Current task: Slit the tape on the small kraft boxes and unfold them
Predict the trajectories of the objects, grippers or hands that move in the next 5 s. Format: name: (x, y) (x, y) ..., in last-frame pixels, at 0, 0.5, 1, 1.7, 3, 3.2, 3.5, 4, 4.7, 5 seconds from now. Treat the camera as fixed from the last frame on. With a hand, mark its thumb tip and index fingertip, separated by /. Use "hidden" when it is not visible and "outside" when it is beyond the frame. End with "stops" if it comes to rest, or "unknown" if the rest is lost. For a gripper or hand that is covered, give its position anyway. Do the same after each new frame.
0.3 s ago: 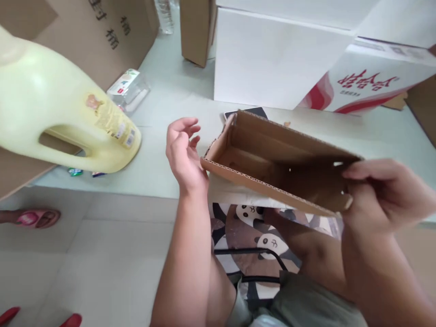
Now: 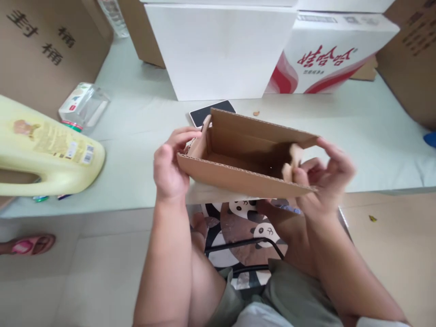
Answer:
small kraft box: (247, 154) (271, 150) (276, 155) (296, 170) (297, 175) (296, 174) (304, 171) (302, 169) (296, 167) (295, 166)
left hand: (167, 144)/(201, 142) (226, 143)/(220, 126) (223, 154)/(213, 143) (252, 183)/(223, 172) (243, 185)/(244, 172) (249, 183)/(249, 174) (287, 194)/(277, 149) (275, 189)/(279, 149) (278, 192)/(289, 154) (281, 192)/(288, 152)
right hand: (295, 172)/(319, 153) (294, 182)/(289, 164) (298, 177)/(291, 166) (320, 171)/(308, 162) (316, 168)/(314, 149) (314, 167)/(308, 150) (324, 171)/(316, 147) (323, 168)/(317, 145) (320, 165)/(310, 140) (319, 164)/(315, 143)

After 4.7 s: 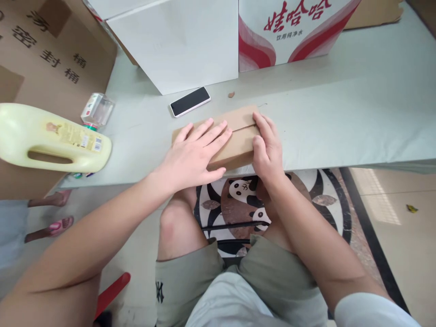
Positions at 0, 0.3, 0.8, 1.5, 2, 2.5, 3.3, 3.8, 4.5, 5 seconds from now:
small kraft box: (225, 141) (224, 140) (226, 140) (226, 138) (225, 137) (224, 139) (205, 111) (223, 117) (223, 135) (227, 134)
left hand: (222, 166)/(231, 130) (224, 166)/(230, 129) (224, 163)/(229, 126) (224, 160)/(234, 128) (224, 158)/(234, 127) (225, 158)/(233, 129) (197, 115)/(186, 83) unknown
right hand: (256, 137)/(250, 114) (255, 137)/(256, 116) (251, 138)/(252, 132) (253, 139)/(245, 125) (252, 138)/(245, 124) (250, 138)/(247, 124) (268, 128)/(260, 119) (254, 139)/(245, 117) (237, 146)/(232, 130) (254, 149)/(256, 135)

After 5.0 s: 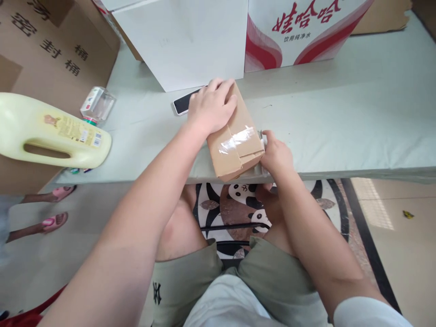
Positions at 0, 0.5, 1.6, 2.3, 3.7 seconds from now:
small kraft box: (232, 134) (233, 134) (233, 133) (233, 134) (212, 129)
white utility knife: (264, 145) (292, 137) (277, 164) (280, 163) (253, 132)
left hand: (238, 100)/(241, 83) (239, 99)/(239, 81) (235, 98)/(238, 86) (238, 100)/(238, 91) (177, 123)/(179, 135)
right hand: (258, 150)/(260, 136) (296, 124)/(284, 111) (256, 147)/(243, 148) (259, 150)/(246, 152) (234, 164)/(240, 128)

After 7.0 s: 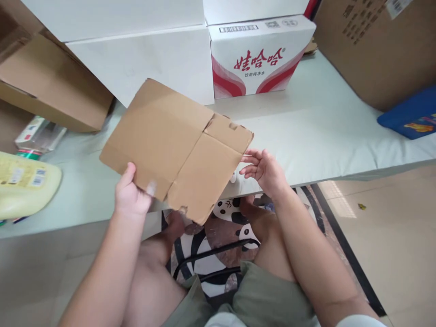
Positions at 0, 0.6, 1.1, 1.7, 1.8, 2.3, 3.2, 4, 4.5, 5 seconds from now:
small kraft box: (176, 147) (241, 139) (397, 41) hidden hidden hidden hidden hidden hidden hidden
small kraft box: (58, 84) (58, 84) (58, 84) (58, 84) (58, 84) outside hidden (128, 167) (113, 169) (145, 172)
left hand: (130, 162)/(139, 156) (174, 168)/(182, 175) (173, 163)/(186, 173) (141, 169)/(160, 179) (132, 171)/(151, 181) (107, 173)/(120, 183) (111, 194)/(108, 172) (110, 193)/(147, 173) (134, 184)/(129, 166) (139, 187)/(140, 165)
right hand: (254, 146)/(244, 153) (279, 162)/(289, 167) (374, 80)/(400, 90) (225, 114)/(228, 108) (186, 116)/(186, 110) (34, 114)/(31, 115) (214, 177)/(199, 168) (233, 175)/(214, 184) (224, 167)/(231, 146) (237, 165)/(226, 169)

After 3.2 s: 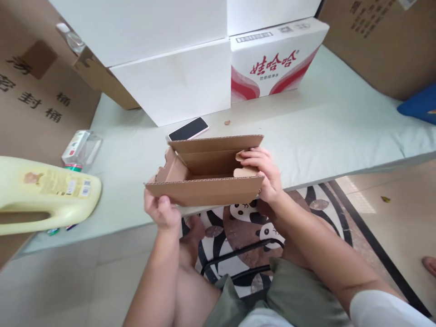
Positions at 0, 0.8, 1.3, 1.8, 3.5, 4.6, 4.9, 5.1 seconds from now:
small kraft box: (208, 171) (221, 168) (226, 169) (225, 175) (212, 166) (214, 161) (216, 153) (215, 152)
white utility knife: (255, 168) (255, 168) (255, 168) (255, 168) (255, 168) (290, 145) (296, 185) (281, 192)
left hand: (164, 195)/(159, 176) (166, 194)/(192, 175) (180, 186)/(175, 169) (185, 188)/(184, 168) unknown
right hand: (257, 173)/(238, 167) (277, 169)/(255, 180) (260, 164)/(266, 144) (271, 162)/(259, 166) (232, 191)/(219, 175) (260, 152)/(262, 141) (271, 176)/(251, 167) (250, 181)/(240, 180)

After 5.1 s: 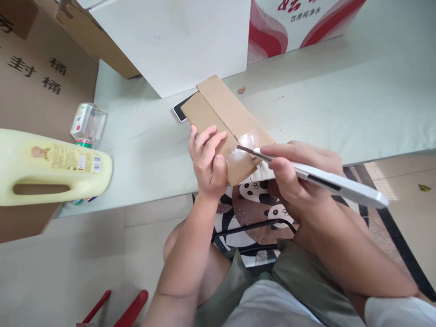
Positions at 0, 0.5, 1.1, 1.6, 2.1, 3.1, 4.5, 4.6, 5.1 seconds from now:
small kraft box: (225, 127) (225, 129) (231, 129) (233, 129) (226, 132) (225, 126) (214, 146) (207, 136) (201, 137)
white utility knife: (317, 177) (297, 179) (304, 195) (323, 199) (341, 157) (286, 121) (286, 121) (286, 121) hidden
left hand: (217, 155)/(227, 135) (216, 156)/(228, 135) (216, 155)/(227, 134) (215, 155)/(226, 133) (207, 155)/(216, 134) (184, 144)/(179, 138) unknown
right hand: (275, 160)/(258, 159) (254, 157)/(253, 160) (264, 164)/(261, 175) (269, 166)/(268, 179) (310, 131)/(302, 130) (260, 162)/(248, 146) (284, 128)/(284, 140) (280, 131)/(282, 135) (273, 136)/(270, 133)

